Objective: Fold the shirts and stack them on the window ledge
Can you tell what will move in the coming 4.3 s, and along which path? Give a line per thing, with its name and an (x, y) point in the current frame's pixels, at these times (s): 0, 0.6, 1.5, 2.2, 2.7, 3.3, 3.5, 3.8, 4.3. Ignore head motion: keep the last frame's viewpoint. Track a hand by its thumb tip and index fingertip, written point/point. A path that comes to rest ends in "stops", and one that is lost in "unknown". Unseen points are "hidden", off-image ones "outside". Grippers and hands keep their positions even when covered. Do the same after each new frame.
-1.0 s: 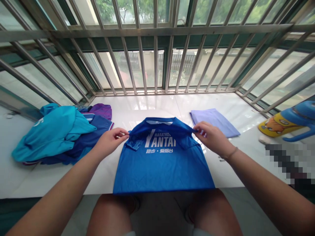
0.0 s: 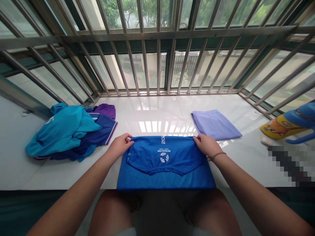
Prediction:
blue marathon T-shirt: (165, 163) (165, 162) (165, 165) (164, 167) (164, 166) (160, 164) (161, 163) (162, 157) (167, 150)
left hand: (133, 141)/(132, 139) (136, 141)/(133, 139) (127, 179)/(131, 178) (127, 173)/(130, 176) (133, 151)/(134, 145) (136, 141)/(135, 137) (134, 144)/(134, 139) (137, 133)/(133, 133) (131, 154)/(135, 153)
right hand: (193, 137)/(196, 142) (191, 138)/(188, 137) (206, 171)/(201, 170) (206, 171)/(202, 172) (191, 148)/(189, 143) (186, 141)/(187, 140) (191, 146)/(191, 144) (192, 129)/(192, 130) (207, 143)/(204, 143)

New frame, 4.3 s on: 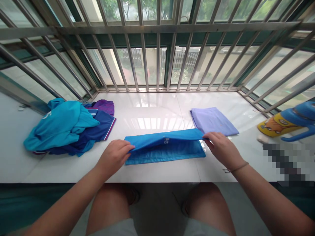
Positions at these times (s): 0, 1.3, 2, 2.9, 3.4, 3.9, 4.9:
blue marathon T-shirt: (165, 146) (164, 150) (164, 151) (170, 156) (151, 155) (147, 157) (148, 157)
left hand: (130, 150)/(134, 149) (147, 148)/(147, 138) (135, 143)/(134, 140) (147, 179)/(151, 167) (150, 192)/(156, 173) (128, 179)/(129, 174) (131, 145)/(129, 145)
right hand: (204, 140)/(202, 140) (177, 147)/(178, 135) (190, 144)/(189, 141) (213, 168)/(208, 160) (156, 160)/(149, 160) (154, 164)/(149, 161) (162, 146)/(162, 144)

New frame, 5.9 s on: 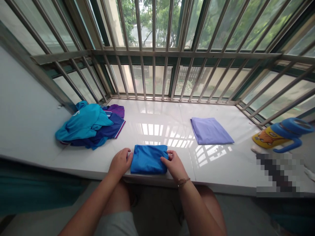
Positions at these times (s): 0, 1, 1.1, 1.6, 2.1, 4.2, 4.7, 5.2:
blue marathon T-shirt: (150, 159) (194, 119) (200, 116) (202, 112) (208, 124) stops
turquoise T-shirt with green logo: (84, 123) (84, 123) (84, 123) (84, 123) (84, 123) hidden (91, 119) (155, 154)
right hand: (161, 156)/(166, 153) (204, 112)/(203, 109) (209, 109)/(208, 106) (210, 105)/(209, 103) (226, 120)/(230, 117) (197, 161)/(195, 158) stops

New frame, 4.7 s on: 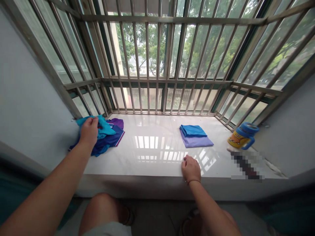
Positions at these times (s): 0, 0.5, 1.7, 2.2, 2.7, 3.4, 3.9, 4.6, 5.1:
turquoise T-shirt with green logo: (98, 128) (150, 160) (156, 163) (164, 178) (159, 179) (154, 165) (155, 166) (154, 168) (157, 167)
left hand: (96, 117)/(96, 124) (148, 177)/(150, 165) (141, 167)/(144, 163) (113, 164)/(116, 158) (118, 140)/(120, 142) (150, 169)/(151, 158) (149, 181)/(153, 165) (112, 154)/(110, 157) (117, 151)/(116, 153)
right hand: (185, 161)/(184, 159) (185, 161)/(183, 159) (192, 166)/(189, 164) (231, 181)/(222, 175) unknown

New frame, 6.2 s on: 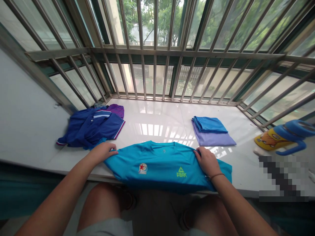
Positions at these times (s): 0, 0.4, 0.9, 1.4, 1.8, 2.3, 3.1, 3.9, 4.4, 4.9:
left hand: (119, 152)/(116, 151) (123, 147)/(119, 150) (108, 167)/(106, 162) (122, 146)/(121, 147) (147, 143)/(145, 145) (154, 135)/(156, 132) (163, 148)/(166, 142) (156, 140)/(156, 135) (140, 141)/(137, 141) (137, 134)/(135, 135)
right hand: (195, 150)/(196, 152) (194, 150)/(196, 153) (195, 150)/(196, 153) (194, 150)/(196, 152) (196, 150)/(197, 152) (203, 150)/(203, 152) (179, 139)/(181, 140) (226, 163)/(227, 165) (187, 149)/(189, 146) (177, 137)/(180, 138)

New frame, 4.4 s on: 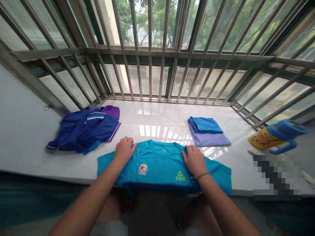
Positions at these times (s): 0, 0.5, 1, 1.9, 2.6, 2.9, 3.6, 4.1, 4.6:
turquoise T-shirt with green logo: (161, 170) (158, 163) (157, 161) (149, 162) stops
left hand: (136, 143)/(132, 144) (133, 136)/(130, 137) (151, 132)/(152, 129) (166, 152)/(170, 150) (167, 150)/(168, 148) (167, 152)/(169, 149) (166, 151)/(168, 149) (165, 148)/(168, 148) (169, 152)/(170, 155)
right hand: (183, 150)/(185, 147) (173, 138)/(176, 139) (178, 130)/(180, 129) (191, 157)/(187, 150) (183, 182)/(177, 180) (180, 185)/(175, 185) (174, 182)/(171, 177) (169, 185)/(169, 185) (184, 165)/(182, 158)

